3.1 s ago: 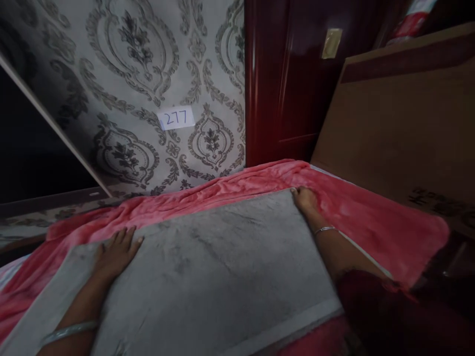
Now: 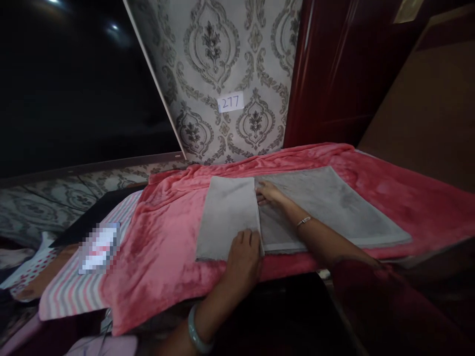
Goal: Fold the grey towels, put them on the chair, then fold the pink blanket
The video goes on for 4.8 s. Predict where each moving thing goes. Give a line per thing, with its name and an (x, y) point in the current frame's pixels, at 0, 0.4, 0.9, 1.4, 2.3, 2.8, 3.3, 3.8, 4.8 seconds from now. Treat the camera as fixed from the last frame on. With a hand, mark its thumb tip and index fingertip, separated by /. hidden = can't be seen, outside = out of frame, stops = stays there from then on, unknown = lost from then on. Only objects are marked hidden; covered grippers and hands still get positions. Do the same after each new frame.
left hand: (253, 258)/(260, 242) (260, 240)/(267, 234) (269, 245)/(275, 240) (269, 248)/(278, 239) (273, 248)/(279, 241) (248, 201)/(254, 201) (250, 176)/(249, 178) stops
right hand: (253, 191)/(256, 183) (256, 186)/(253, 172) (257, 188)/(258, 175) (257, 183)/(256, 171) (261, 181)/(258, 174) (265, 194)/(260, 184) (283, 239)/(273, 224) (281, 238)/(276, 223) (286, 237)/(276, 241)

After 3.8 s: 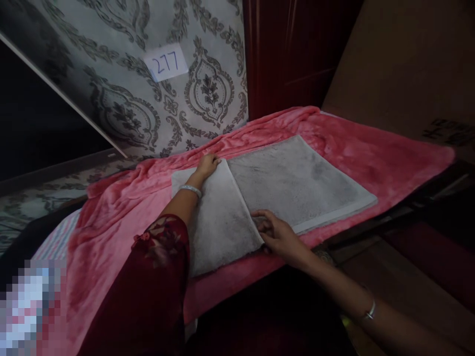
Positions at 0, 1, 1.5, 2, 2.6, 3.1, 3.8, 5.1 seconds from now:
grey towel: (256, 200) (252, 199) (253, 200) (249, 201) (249, 201) (249, 201) (247, 200) (237, 210)
left hand: (219, 160)/(219, 163) (219, 161)/(219, 165) (223, 163)/(224, 164) (202, 174)/(206, 170) (205, 184)/(207, 173) (228, 176)/(226, 164) (245, 194)/(243, 177) (224, 164)/(223, 165)
right hand: (256, 236)/(249, 218) (261, 234)/(252, 238) (257, 236)/(253, 237) (224, 242)/(211, 220) (206, 273)/(189, 254) (234, 256)/(223, 232) (346, 183)/(347, 178) (246, 239)/(232, 236)

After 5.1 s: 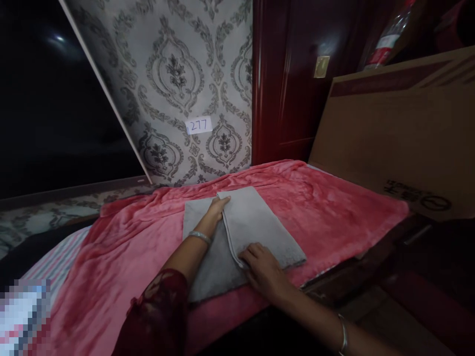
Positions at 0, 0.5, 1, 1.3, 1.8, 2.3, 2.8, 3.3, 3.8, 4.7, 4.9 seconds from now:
grey towel: (243, 237) (235, 239) (231, 237) (232, 237) (232, 238) (232, 238) (233, 239) (232, 239) (228, 240) stops
left hand: (234, 197)/(233, 197) (212, 203)/(212, 201) unknown
right hand: (251, 267)/(238, 262) (220, 276)/(214, 278) (215, 269)/(205, 270) (214, 282)/(205, 284) (209, 281)/(204, 287) (208, 283)/(204, 289) (208, 285)/(204, 290) (207, 289)/(200, 293) (238, 227)/(236, 210) (222, 251)/(217, 228) (223, 251)/(216, 228)

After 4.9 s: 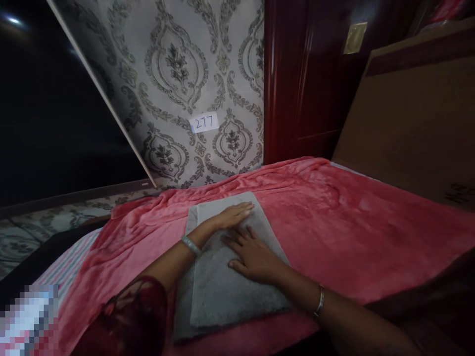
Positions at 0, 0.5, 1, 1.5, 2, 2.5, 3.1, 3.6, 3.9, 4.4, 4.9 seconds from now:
grey towel: (230, 259) (230, 259) (230, 259) (230, 259) (230, 259) (230, 259) (233, 261) (240, 262) (228, 269) (316, 296) (236, 256)
left hand: (246, 214)/(253, 208) (252, 211)/(257, 201) (241, 215)/(243, 204) (226, 220)/(230, 208) (217, 233)/(221, 219) (207, 230)/(207, 220) (193, 256)/(198, 238) (196, 243)/(187, 218) (190, 249)/(189, 226) (174, 262)/(179, 244) (193, 219)/(193, 221)
right hand: (227, 266)/(221, 239) (229, 268)/(221, 240) (232, 266)/(222, 243) (234, 322)/(216, 287) (199, 330)/(186, 295) (203, 354)/(188, 309) (193, 327)/(183, 285) (225, 305)/(197, 264) (289, 320)/(245, 275) (407, 269)/(380, 218) (271, 206)/(267, 210)

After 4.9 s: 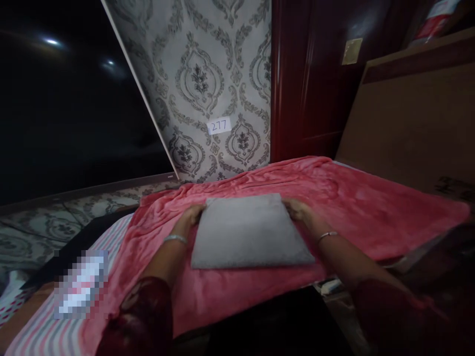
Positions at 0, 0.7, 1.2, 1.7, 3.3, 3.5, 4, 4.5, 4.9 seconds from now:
grey towel: (247, 230) (247, 232) (241, 218) (241, 238) (232, 166) (234, 177) (241, 233) stops
left hand: (211, 203)/(211, 205) (212, 208)/(204, 200) (197, 203)/(194, 187) (209, 264)/(201, 253) (170, 161)/(179, 154) (175, 185)/(176, 171) (209, 257)/(208, 241) (210, 258)/(208, 241) (212, 265)/(207, 242)
right hand: (276, 193)/(272, 197) (278, 209)/(283, 202) (271, 186)/(265, 179) (260, 197)/(255, 187) (275, 148)/(262, 149) (278, 168)/(267, 163) (280, 237)/(273, 225) (284, 238)/(280, 221) (259, 271)/(247, 252)

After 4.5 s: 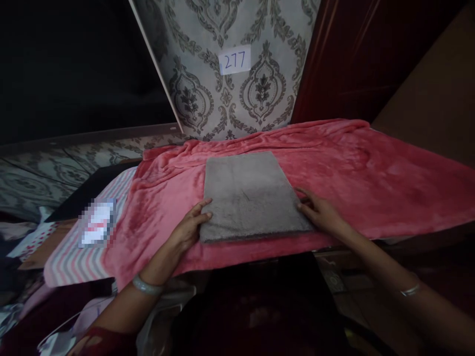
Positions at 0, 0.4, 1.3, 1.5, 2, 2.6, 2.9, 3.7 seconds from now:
left hand: (214, 215)/(212, 199) (216, 221)/(211, 199) (242, 175)/(243, 163) (239, 170)/(239, 160) (256, 248)/(272, 219) (249, 246)/(263, 219) (245, 251)/(258, 222) (249, 248)/(258, 226)
right hand: (292, 204)/(290, 187) (263, 230)/(251, 212) (239, 229)/(224, 213) (239, 229)/(224, 213) (252, 177)/(244, 170) (230, 178)/(224, 167) (224, 178)/(217, 169) (206, 172)/(199, 166)

